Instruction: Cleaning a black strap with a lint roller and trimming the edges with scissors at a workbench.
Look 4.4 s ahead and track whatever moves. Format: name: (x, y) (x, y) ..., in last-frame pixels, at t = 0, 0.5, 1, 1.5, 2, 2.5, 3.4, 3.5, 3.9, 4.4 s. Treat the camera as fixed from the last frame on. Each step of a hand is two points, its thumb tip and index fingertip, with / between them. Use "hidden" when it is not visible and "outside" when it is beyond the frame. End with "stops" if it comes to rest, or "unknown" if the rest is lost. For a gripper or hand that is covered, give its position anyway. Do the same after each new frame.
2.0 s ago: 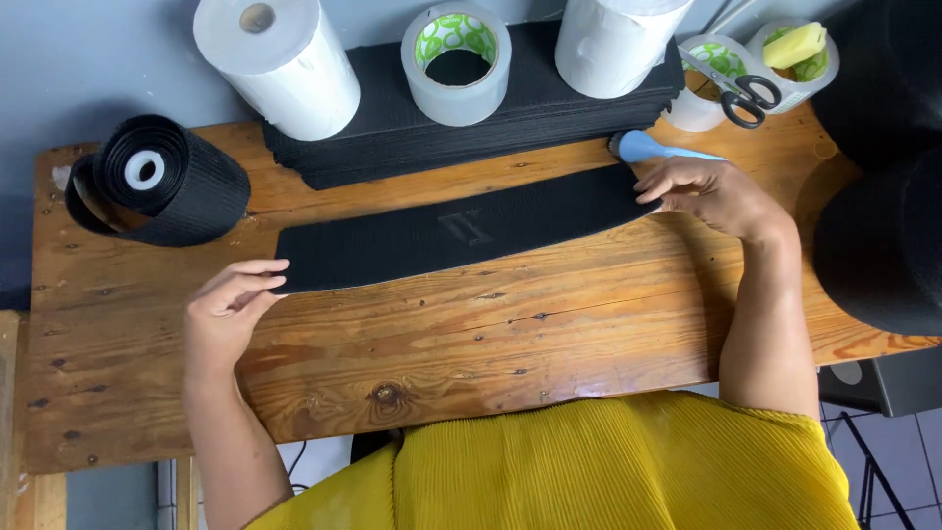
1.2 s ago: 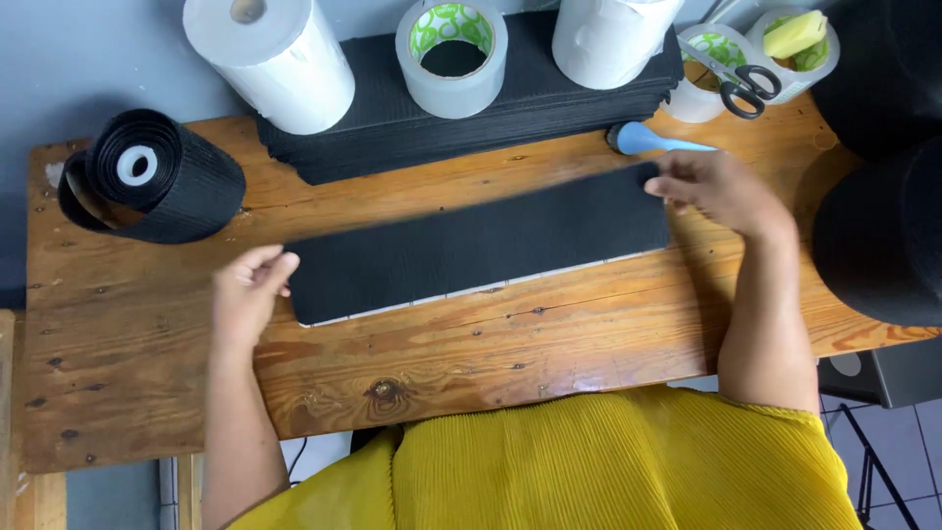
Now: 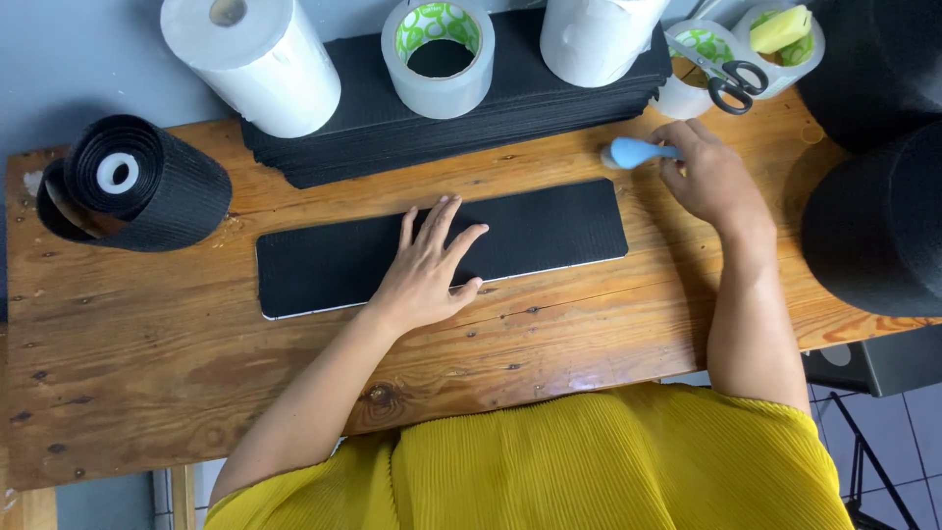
light blue brush: (648, 152) (559, 225) (573, 192) (624, 149) (627, 153) (601, 171) (578, 179) (573, 189) (562, 186) (562, 193)
left hand: (479, 282)/(486, 227) (497, 276)/(506, 231) (497, 276)/(507, 230) (496, 280)/(506, 231) (496, 280)/(504, 233) (489, 280)/(495, 231) (505, 278)/(516, 231) stops
right hand: (662, 163)/(654, 142) (540, 239)/(544, 226) (561, 193)/(569, 182) (607, 151)/(623, 140) (602, 164)/(619, 145) (583, 184)/(600, 165) (559, 186)/(570, 173) (556, 195)/(565, 183) (543, 192)/(557, 178) (547, 201)/(558, 185)

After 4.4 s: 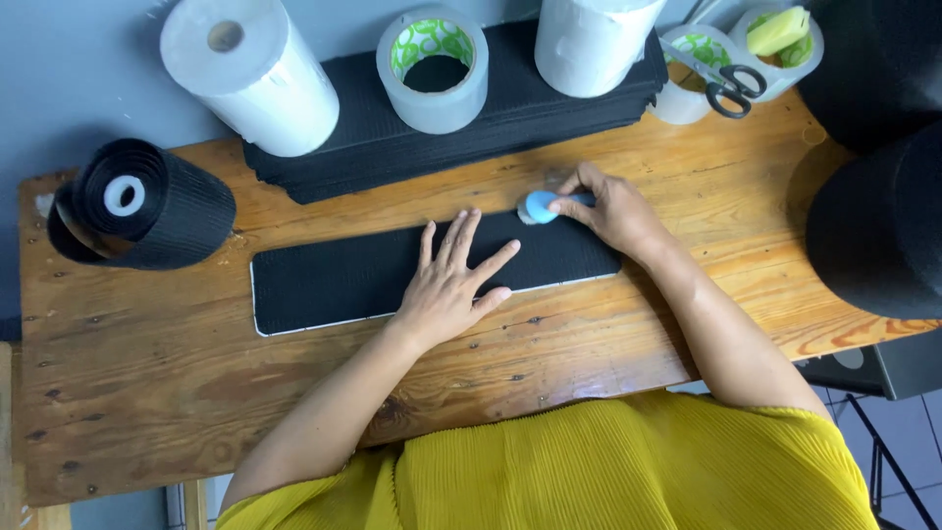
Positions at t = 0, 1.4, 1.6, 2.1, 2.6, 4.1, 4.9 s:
light blue brush: (562, 202) (580, 206) (574, 211) (566, 220) (571, 207) (584, 183) (573, 189)
left hand: (509, 292)/(517, 245) (509, 304)/(519, 258) (508, 303)/(519, 259) (504, 305)/(515, 259) (501, 309)/(512, 263) stops
right hand: (547, 210)/(558, 194) (575, 204)/(580, 189) (562, 208)/(572, 195) (551, 233)/(556, 211) (560, 209)/(565, 190) (564, 197)/(565, 178) (552, 203)/(556, 182)

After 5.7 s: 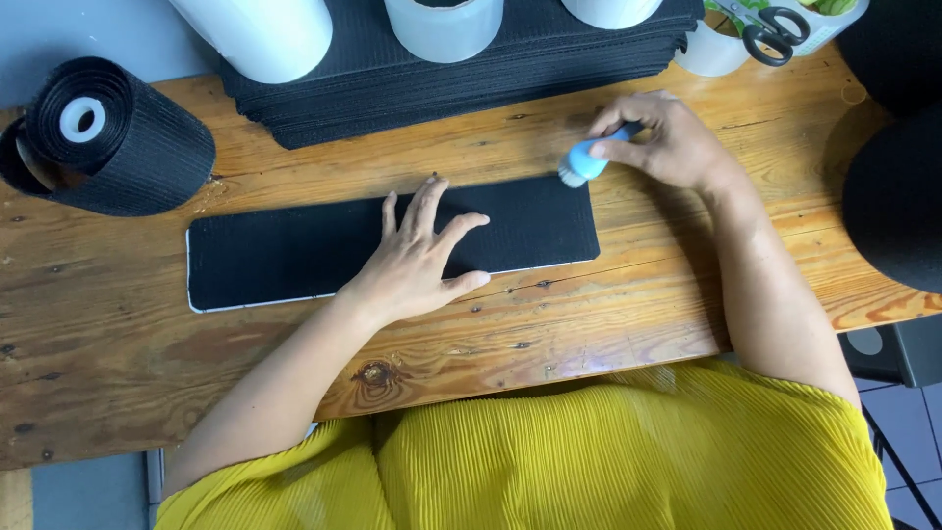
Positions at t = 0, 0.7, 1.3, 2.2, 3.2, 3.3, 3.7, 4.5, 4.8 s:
light blue brush: (609, 144) (588, 173) (589, 160) (588, 167) (598, 191) (605, 141) (600, 136) (588, 154) (606, 130)
left hand: (485, 277)/(481, 219) (487, 270)/(498, 220) (489, 269)/(496, 222) (492, 268)/(500, 217) stops
right hand: (590, 152)/(593, 137) (576, 177)/(574, 158) (568, 173)/(572, 154) (574, 175)/(573, 156) (580, 208)/(577, 186) (585, 160)/(587, 135) (574, 149)/(575, 130) (575, 173)/(574, 144) (584, 147)/(584, 117)

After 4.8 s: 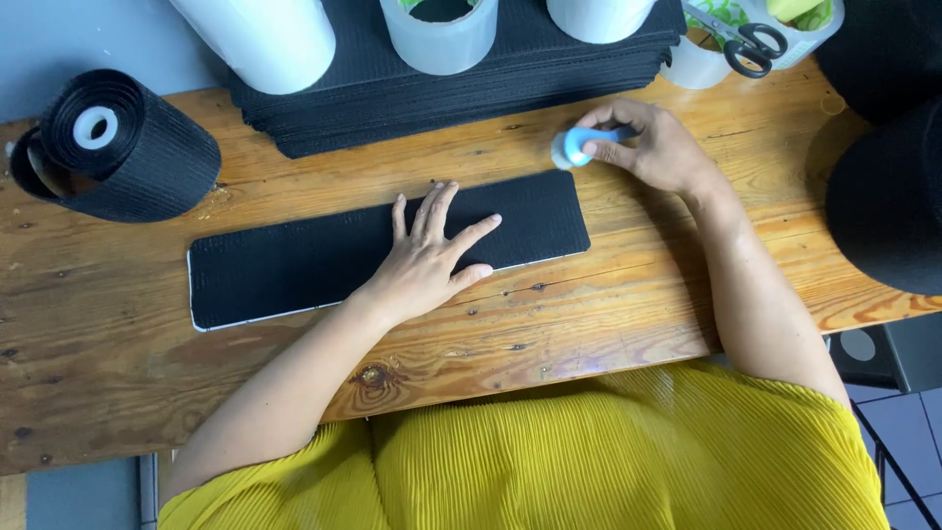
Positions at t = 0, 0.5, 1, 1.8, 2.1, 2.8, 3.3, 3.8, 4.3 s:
light blue brush: (598, 138) (610, 129) (600, 189) (577, 179) (585, 159) (607, 133) (613, 131) (598, 146) (606, 133)
left hand: (489, 268)/(497, 219) (488, 268)/(498, 218) (505, 267)/(522, 222) stops
right hand: (577, 155)/(577, 126) (581, 139)/(584, 112) (580, 187)/(579, 186) (557, 210)/(552, 172) (559, 182)/(559, 141) (574, 157)/(585, 117) (580, 148)/(589, 111) (568, 168)/(571, 132) (577, 155)/(580, 114)

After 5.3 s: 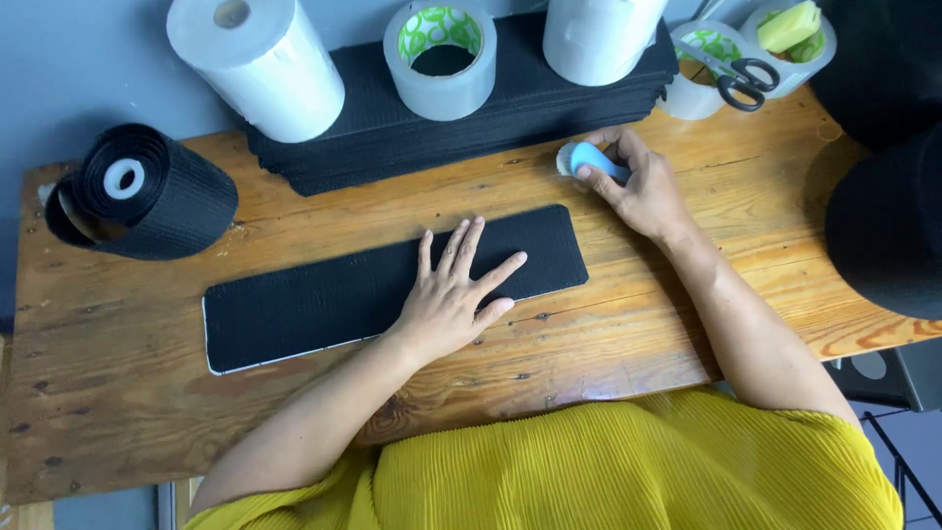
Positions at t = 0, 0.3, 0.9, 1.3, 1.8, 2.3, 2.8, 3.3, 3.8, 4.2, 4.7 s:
light blue brush: (603, 163) (595, 195) (590, 213) (624, 206) (614, 202) (626, 247) (649, 261) stops
black-handled scissors: (726, 71) (726, 71) (726, 71) (726, 71) (726, 71) (726, 71) (726, 71) (726, 71) (718, 71) (716, 62) (834, 31)
left hand: (511, 302)/(524, 255) (510, 302)/(523, 256) (511, 304)/(520, 252) (512, 303)/(523, 253) (510, 303)/(521, 254) (509, 302)/(519, 252) (549, 233)/(544, 185) (544, 226)/(530, 196) (545, 227)/(539, 205) stops
right hand: (577, 172)/(586, 142) (573, 186)/(576, 164) (569, 192)/(574, 168) (602, 180)/(605, 169) (594, 182)/(600, 165) (601, 219)/(598, 202) (640, 137)/(645, 109) (744, 65)/(752, 44) (742, 76)/(758, 55) (719, 93)/(748, 74) (793, 55)/(767, 50)

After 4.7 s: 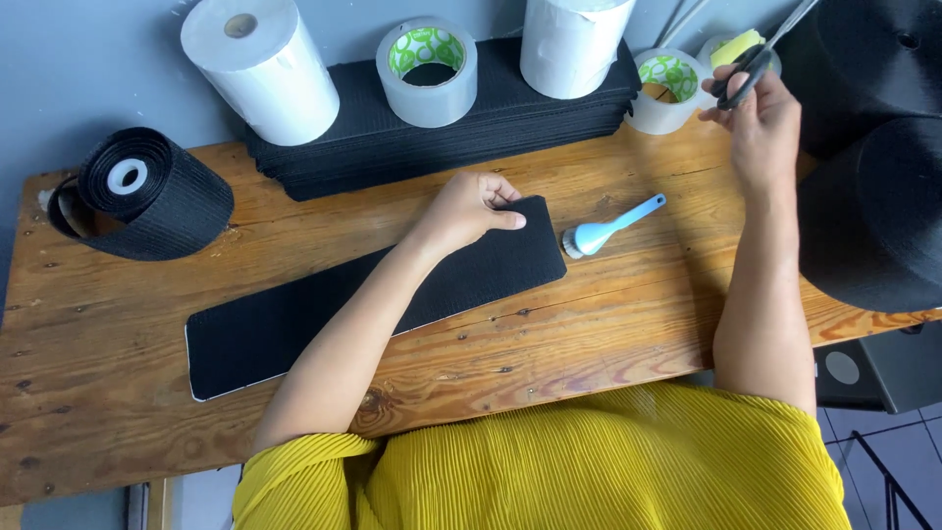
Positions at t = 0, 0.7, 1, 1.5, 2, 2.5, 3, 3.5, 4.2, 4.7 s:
black-handled scissors: (765, 49) (582, 150) (570, 158) (570, 157) (569, 158) (567, 157) (564, 159) (596, 186) (589, 204) (589, 205)
left hand: (524, 226)/(522, 208) (525, 226)/(524, 204) (523, 225)/(523, 207) (524, 226)/(524, 205) (525, 222)/(525, 204) (525, 222)/(524, 204) (529, 214)/(525, 203) (516, 204)/(514, 192) (521, 207)/(517, 194) (525, 209)/(515, 203)
right hand: (738, 75)/(718, 72) (548, 213)/(552, 199) (542, 214)/(545, 201) (542, 214)/(546, 201) (542, 213)/(546, 203) (541, 212)/(547, 201) (541, 215)/(548, 207) (603, 228)/(615, 221) (608, 259)/(612, 223) (618, 254)/(613, 215)

